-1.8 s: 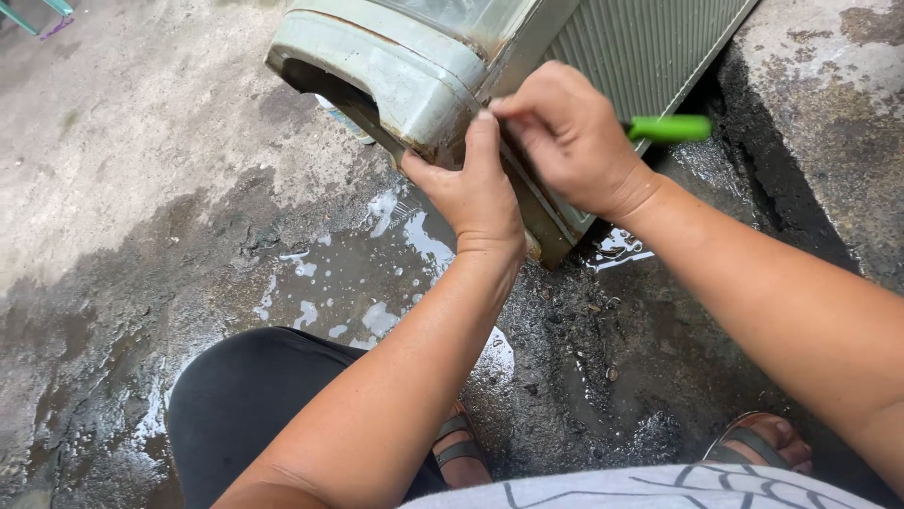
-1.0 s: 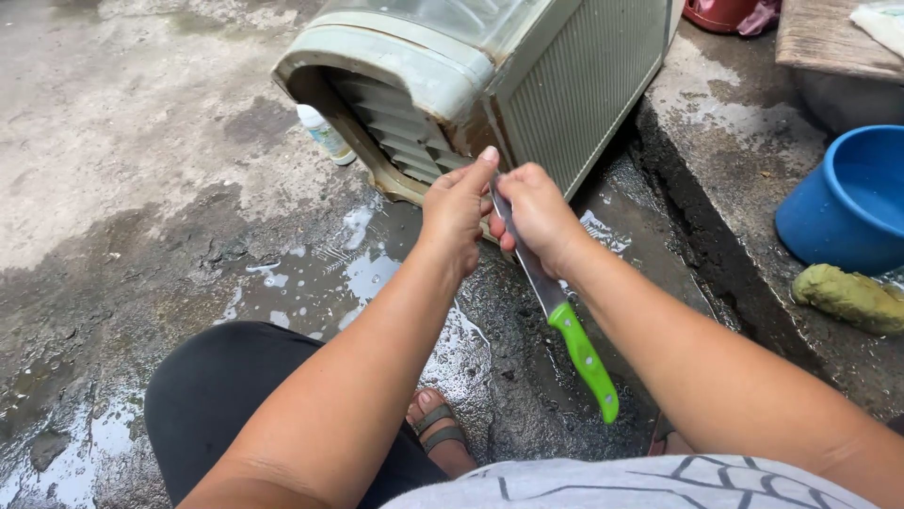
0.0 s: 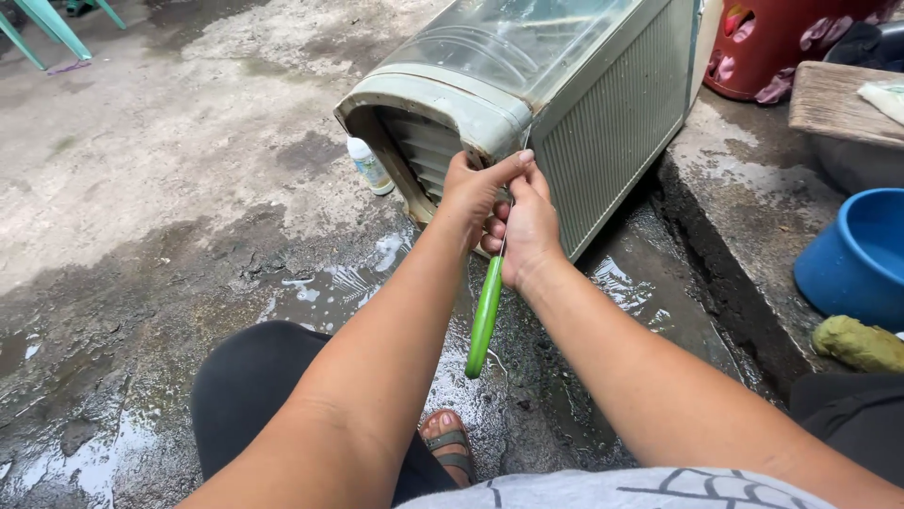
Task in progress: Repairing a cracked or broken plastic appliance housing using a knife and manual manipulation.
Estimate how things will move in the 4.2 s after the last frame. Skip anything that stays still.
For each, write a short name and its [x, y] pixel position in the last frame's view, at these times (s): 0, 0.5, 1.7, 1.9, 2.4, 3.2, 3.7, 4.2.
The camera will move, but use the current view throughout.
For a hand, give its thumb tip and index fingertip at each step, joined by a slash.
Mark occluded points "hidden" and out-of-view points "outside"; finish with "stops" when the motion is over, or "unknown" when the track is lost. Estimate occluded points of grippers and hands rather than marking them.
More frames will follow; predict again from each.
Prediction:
green-handled knife: [499, 254] [482, 256] [484, 266] [492, 266] [499, 265] [490, 270] [490, 270] [508, 265]
left hand: [521, 148]/[476, 154] [521, 146]/[501, 156] [531, 167]/[512, 151] [528, 164]/[523, 174] [525, 166]/[519, 164] [519, 168]/[513, 160] [528, 181]/[514, 173] [530, 164]/[518, 157]
right hand: [510, 171]/[504, 159] [507, 172]/[498, 158] [513, 184]/[503, 174] [523, 184]/[522, 164] [522, 185]/[514, 169] [517, 188]/[510, 171] [519, 193]/[518, 177] [527, 194]/[522, 173]

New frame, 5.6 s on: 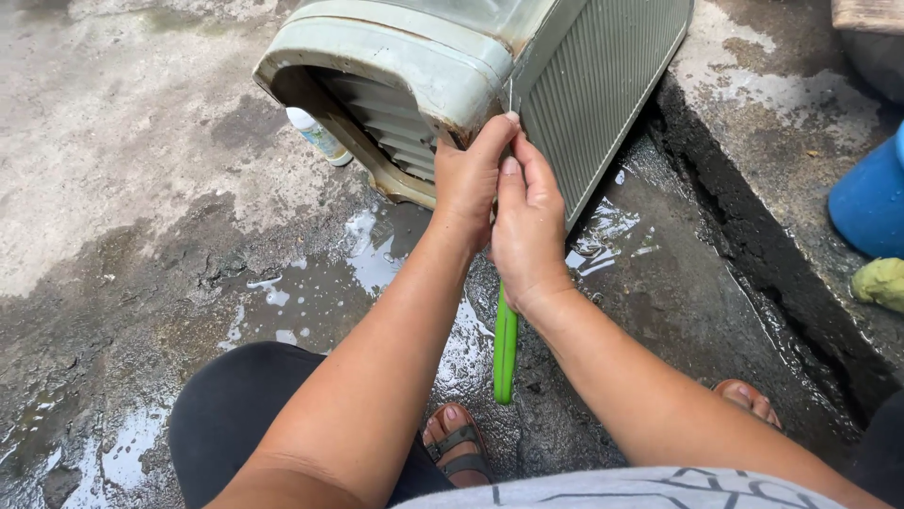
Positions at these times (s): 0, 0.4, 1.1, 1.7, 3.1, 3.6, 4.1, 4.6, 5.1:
green-handled knife: [507, 257] [495, 264] [488, 261] [484, 261] [494, 263] [504, 260] [503, 264] stops
left hand: [507, 116]/[494, 105] [518, 139]/[486, 121] [511, 132]/[494, 118] [519, 129]/[502, 118] [525, 131]/[491, 115] [520, 124]/[498, 115] [524, 126]/[492, 119] [524, 136]/[498, 131] [533, 145]/[498, 132]
right hand: [510, 164]/[501, 135] [515, 171]/[506, 151] [508, 171]/[502, 145] [508, 167]/[505, 137] [519, 166]/[510, 145] [520, 162]/[505, 138] [523, 163]/[510, 139] [522, 168]/[506, 149] [527, 177]/[515, 154]

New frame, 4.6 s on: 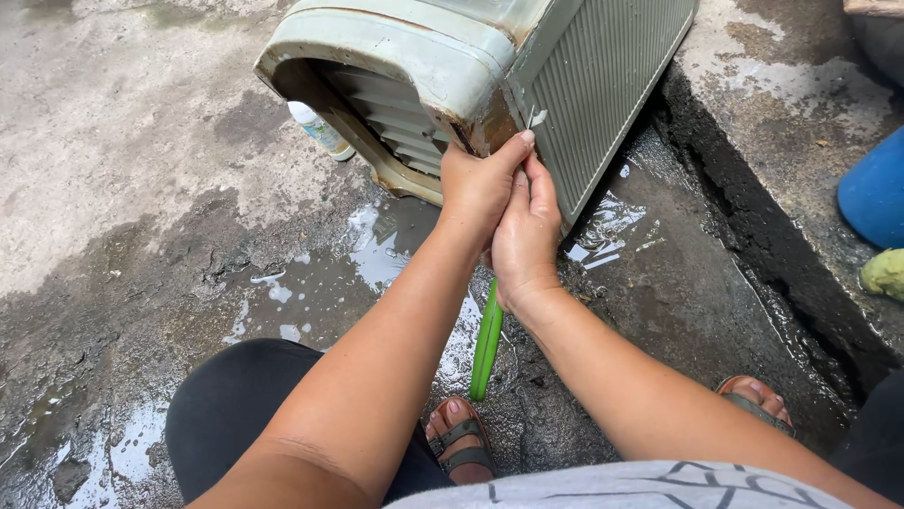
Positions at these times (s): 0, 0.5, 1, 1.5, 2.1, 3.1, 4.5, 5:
left hand: [526, 133]/[499, 128] [534, 142]/[500, 130] [520, 140]/[517, 139] [528, 142]/[507, 132] [531, 139]/[505, 135] [545, 154]/[513, 147] [538, 148]/[505, 151] [544, 155]/[511, 153]
right hand: [523, 166]/[507, 146] [528, 175]/[517, 152] [514, 176]/[506, 151] [520, 176]/[510, 153] [523, 173]/[513, 150] [534, 186]/[521, 169] [530, 182]/[519, 159] [534, 189]/[520, 168]

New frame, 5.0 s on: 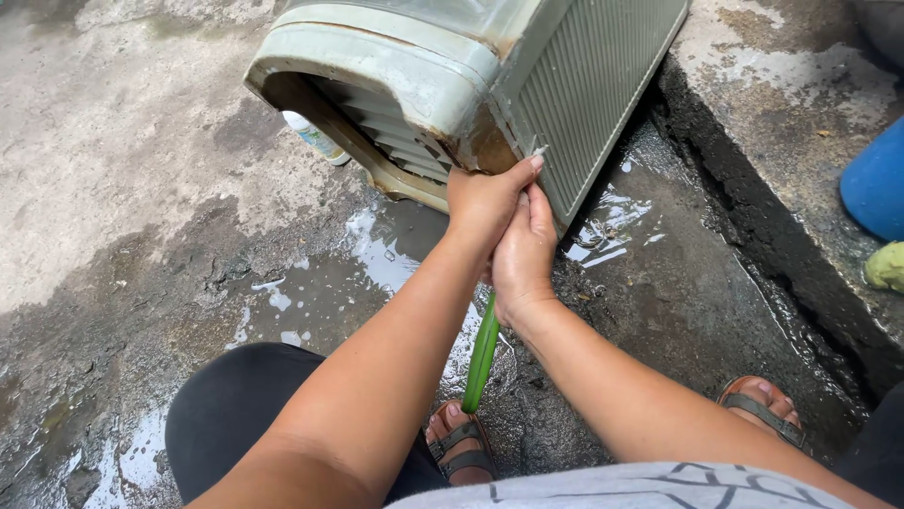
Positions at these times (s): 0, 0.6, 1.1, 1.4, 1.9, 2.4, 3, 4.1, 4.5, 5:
green-handled knife: [499, 280] [496, 280] [496, 281] [499, 283] [500, 282] [507, 283] [534, 303] [497, 274] stops
left hand: [533, 159]/[502, 157] [531, 166]/[514, 168] [534, 169]/[499, 172] [535, 177]/[515, 171] [530, 176]/[509, 172] [526, 168]/[504, 160] [529, 165]/[499, 168] [474, 157]/[457, 136] [478, 146]/[463, 136] [497, 138]/[456, 126]
right hand: [524, 193]/[510, 173] [524, 190]/[512, 169] [525, 195]/[516, 179] [528, 197]/[508, 188] [525, 197]/[508, 184] [519, 202]/[512, 177] [550, 235]/[553, 216] [481, 197]/[478, 165] [481, 193]/[481, 159] [492, 185]/[496, 158]

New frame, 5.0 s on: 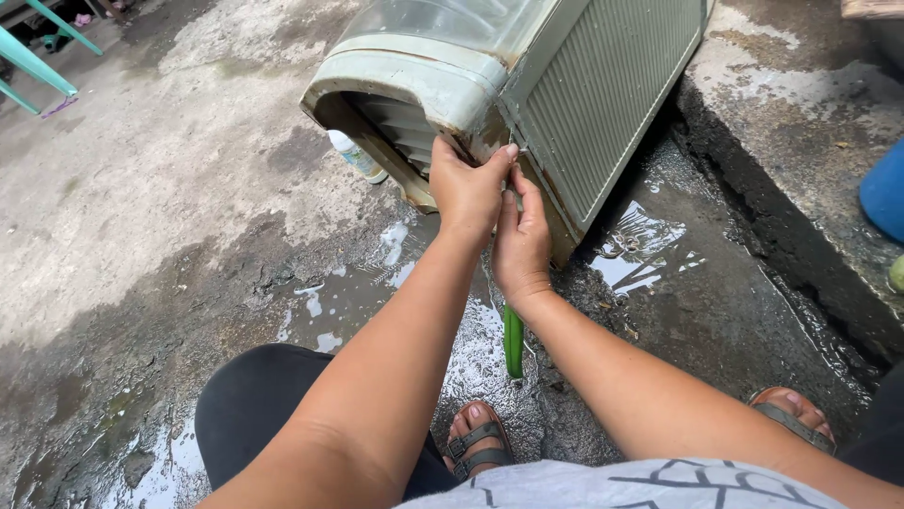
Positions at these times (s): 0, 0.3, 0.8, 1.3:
green-handled knife: [510, 269] [542, 306] [529, 294] [537, 291]
left hand: [515, 146]/[478, 137] [509, 144]/[476, 137] [539, 190]/[519, 174] [542, 189]/[527, 178]
right hand: [510, 188]/[514, 165] [565, 235]/[568, 222] [542, 215]/[535, 198] [541, 214]/[528, 202]

